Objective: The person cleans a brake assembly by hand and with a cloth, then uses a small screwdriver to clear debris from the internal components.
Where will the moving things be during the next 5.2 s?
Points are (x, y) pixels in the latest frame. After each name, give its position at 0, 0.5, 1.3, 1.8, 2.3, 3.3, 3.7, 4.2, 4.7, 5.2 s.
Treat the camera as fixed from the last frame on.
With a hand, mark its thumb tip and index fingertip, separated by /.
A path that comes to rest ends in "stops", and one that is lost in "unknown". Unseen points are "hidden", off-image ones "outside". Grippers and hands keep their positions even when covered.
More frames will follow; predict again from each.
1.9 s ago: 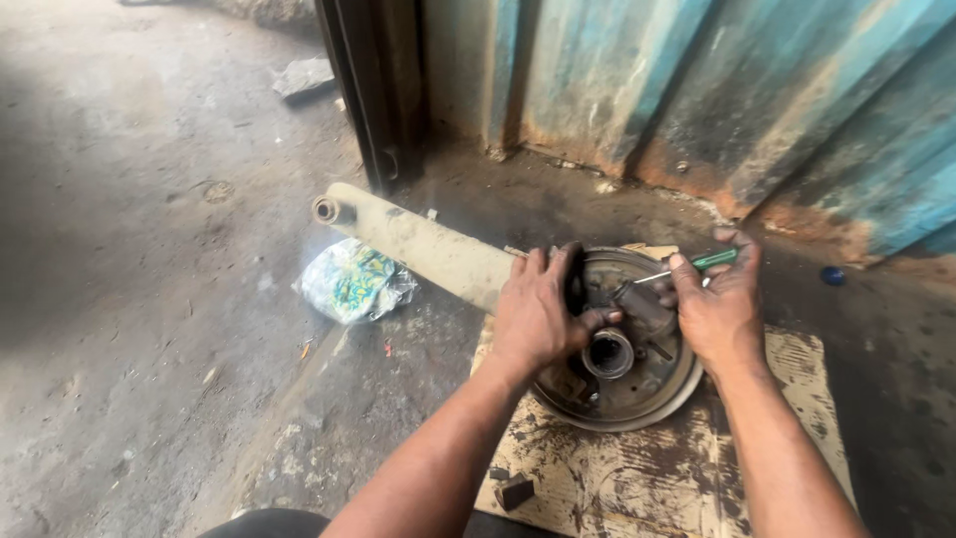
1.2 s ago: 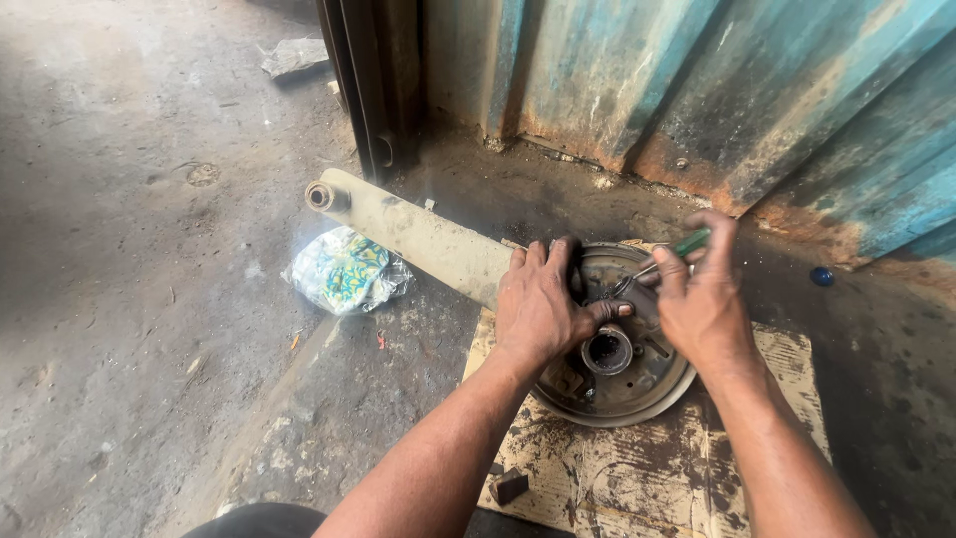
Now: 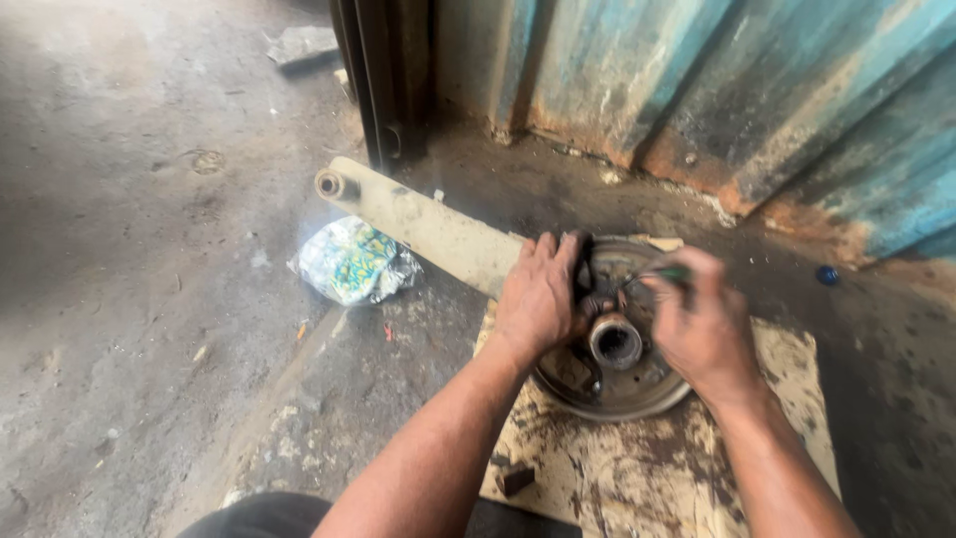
small green-handled screwdriver: (657, 273) (663, 268) (680, 361) (672, 339) (689, 345) (625, 309) (610, 303) (612, 317) (636, 333) (659, 348)
left hand: (604, 307)/(580, 233) (586, 301)/(577, 228) (572, 298)/(575, 226) (573, 295)/(578, 229) (566, 298)/(577, 235) (579, 294)/(572, 227) (583, 286)/(569, 228) (584, 289)/(581, 232) (588, 285)/(589, 226) (577, 289)/(578, 228)
right hand: (660, 277)/(674, 256) (661, 264)/(681, 253) (677, 360)/(677, 363) (665, 347)/(676, 348) (682, 342)/(687, 345) (600, 311)/(611, 307) (596, 312)/(603, 306) (602, 315)/(607, 309) (589, 319)/(590, 326) (631, 414)/(594, 387)

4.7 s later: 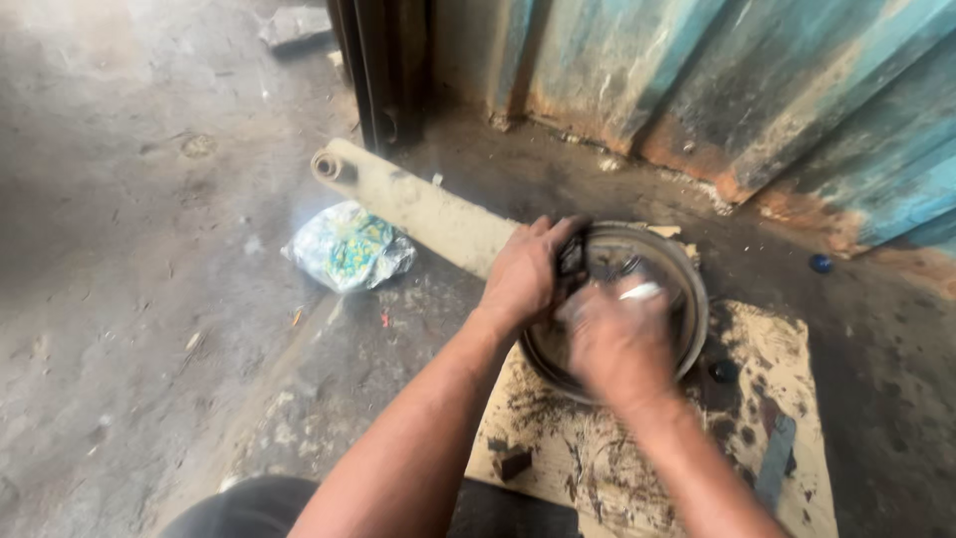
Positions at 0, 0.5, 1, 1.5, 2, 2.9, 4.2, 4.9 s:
small green-handled screwdriver: (633, 318) (656, 334) (678, 349) (650, 378) (694, 330) (656, 320) (649, 511) (649, 511)
dirty grey cloth: (571, 256) (563, 252) (569, 256) (566, 255) (573, 258) (571, 254) (681, 305) (647, 328)
left hand: (585, 272)/(586, 213) (574, 275)/(576, 214) (572, 275)/(584, 216) (569, 274)/(583, 217) (577, 274)/(582, 220) (572, 274)/(581, 217) (632, 303)/(629, 278) (566, 293)/(600, 283)
right hand: (585, 305)/(586, 312) (626, 398)/(589, 372) (676, 365)/(670, 346) (637, 378)/(630, 364) (682, 344)/(681, 335) (666, 348)/(654, 325) (713, 329)/(713, 300) (697, 396)/(694, 385)

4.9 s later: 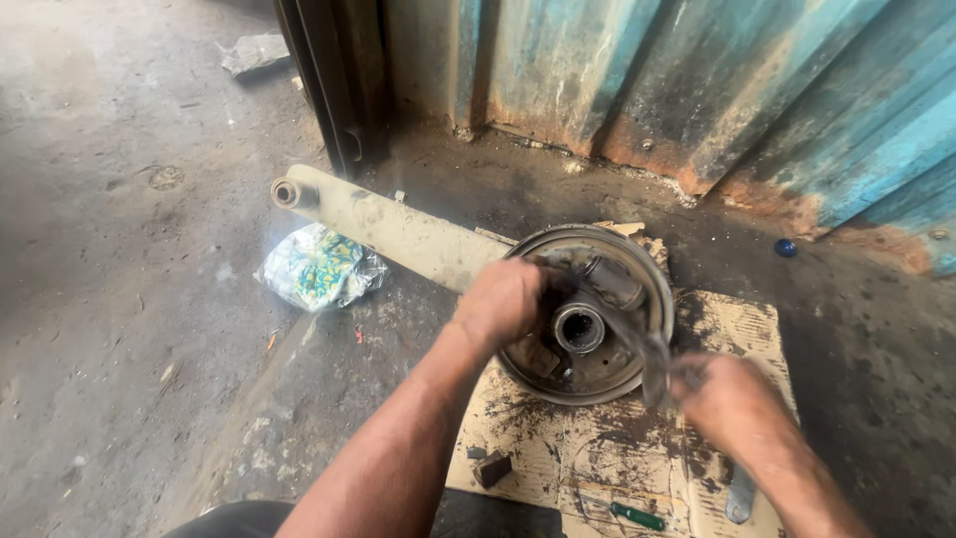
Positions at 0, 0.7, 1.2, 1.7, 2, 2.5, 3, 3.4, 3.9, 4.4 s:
dirty grey cloth: (620, 326) (647, 330) (623, 343) (592, 366) (627, 362) (654, 368) (658, 387) (614, 391) (593, 418) (645, 382)
left hand: (536, 297)/(569, 285) (638, 274)/(663, 224) (523, 285)/(545, 222) (540, 274)/(551, 222) (536, 268)/(550, 218) (526, 271)/(545, 221) (529, 268)/(544, 217) (525, 271)/(548, 220) stops
right hand: (674, 391)/(671, 379) (657, 349)/(645, 296) (530, 375)/(567, 289) (569, 374)/(601, 342) (647, 349)/(645, 356) (625, 374)/(633, 388) (664, 368)/(650, 370) (624, 375)/(638, 377) (627, 395)/(623, 385) (633, 362)/(660, 349)

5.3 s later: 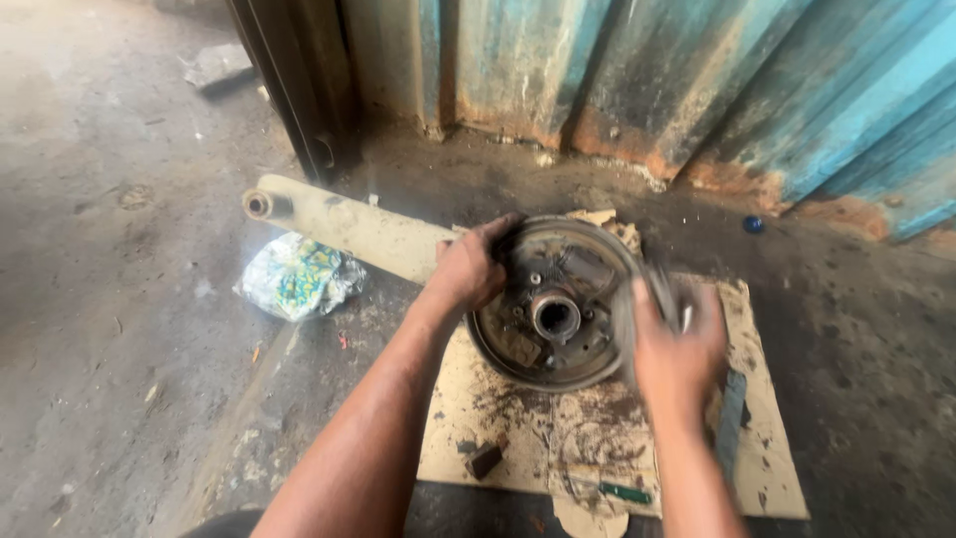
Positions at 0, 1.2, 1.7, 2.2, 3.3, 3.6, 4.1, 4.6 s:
dirty grey cloth: (657, 311) (617, 246) (474, 197) (522, 229) (530, 256) stops
small brown sandpaper piece: (724, 374) (724, 374) (724, 374) (742, 376) (601, 240) (595, 226) (608, 272) (602, 262)
left hand: (491, 271)/(516, 214) (621, 227)/(635, 205) (490, 194)/(474, 177) (559, 253)/(516, 205) (558, 293)/(531, 214) (560, 290)/(534, 211) (555, 291)/(526, 212) (548, 291)/(524, 213)
right hand: (640, 295)/(654, 310) (710, 270)/(678, 263) (731, 373)/(774, 359) (715, 379)/(725, 380) (592, 243)/(608, 255) (585, 222)/(606, 231) (600, 259)/(616, 269) (591, 256)/(614, 257)

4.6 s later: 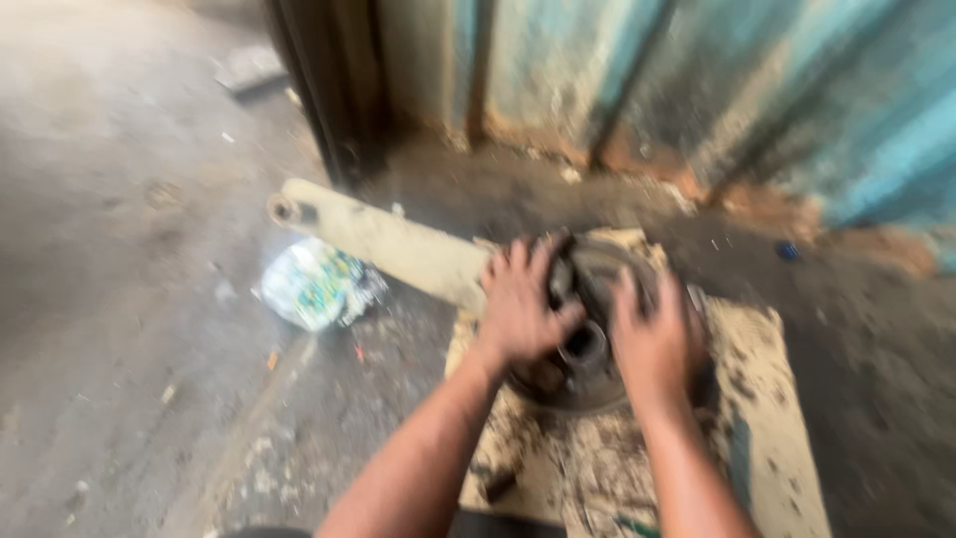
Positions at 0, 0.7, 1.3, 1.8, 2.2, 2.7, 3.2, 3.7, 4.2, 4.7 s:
small brown sandpaper piece: (645, 299) (667, 326) (657, 285) (662, 332) (654, 324) (614, 255) (616, 251) (652, 309) (610, 251) (663, 285)
left hand: (579, 315)/(558, 234) (600, 359)/(600, 271) (587, 361)/(588, 257) (601, 359)/(596, 254) (596, 367)/(593, 262) (589, 364)/(571, 254) (588, 369)/(574, 255) (590, 361)/(583, 248) (593, 362)/(572, 247) (590, 370)/(580, 253)
right hand: (627, 283)/(650, 284) (638, 284)/(658, 278) (639, 277)/(657, 280) (635, 283)/(651, 284) (634, 272)/(653, 273) (602, 246)/(616, 250) (600, 252)/(611, 255) (611, 289)/(625, 295) (588, 251)/(618, 242) (642, 278)/(653, 292)

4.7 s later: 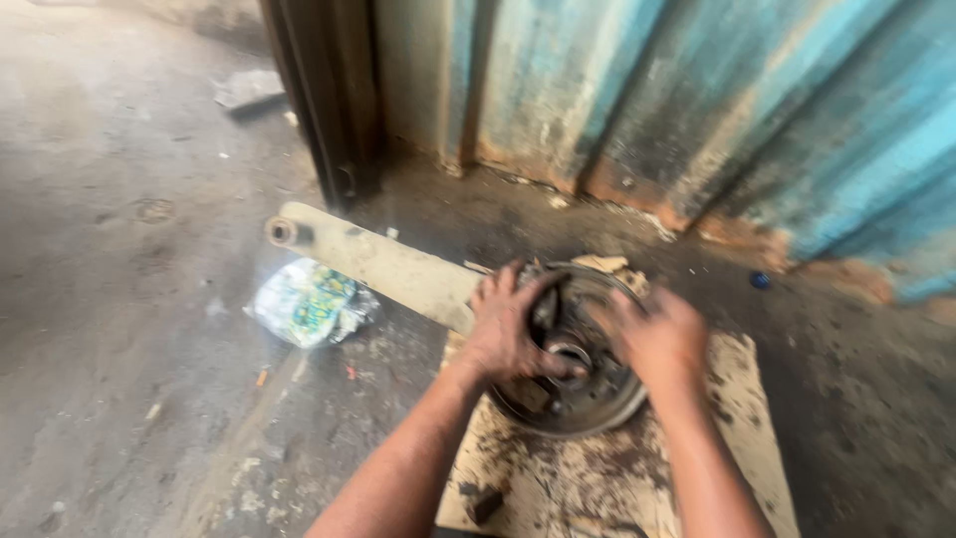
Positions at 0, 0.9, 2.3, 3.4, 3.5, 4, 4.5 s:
small brown sandpaper piece: (639, 308) (617, 292) (616, 284) (612, 281) (595, 267) (624, 311) (618, 303)
left hand: (574, 388)/(563, 277) (574, 391)/(558, 278) (569, 393)/(556, 277) (572, 376)/(552, 265) (572, 384)/(556, 269) (563, 383)/(552, 271) (568, 374)/(540, 263)
right hand: (620, 301)/(630, 314) (604, 299)/(616, 297) (601, 271)/(614, 283) (594, 273)/(610, 282) (576, 251)/(594, 257) (607, 304)/(627, 300) (601, 292)/(610, 286)

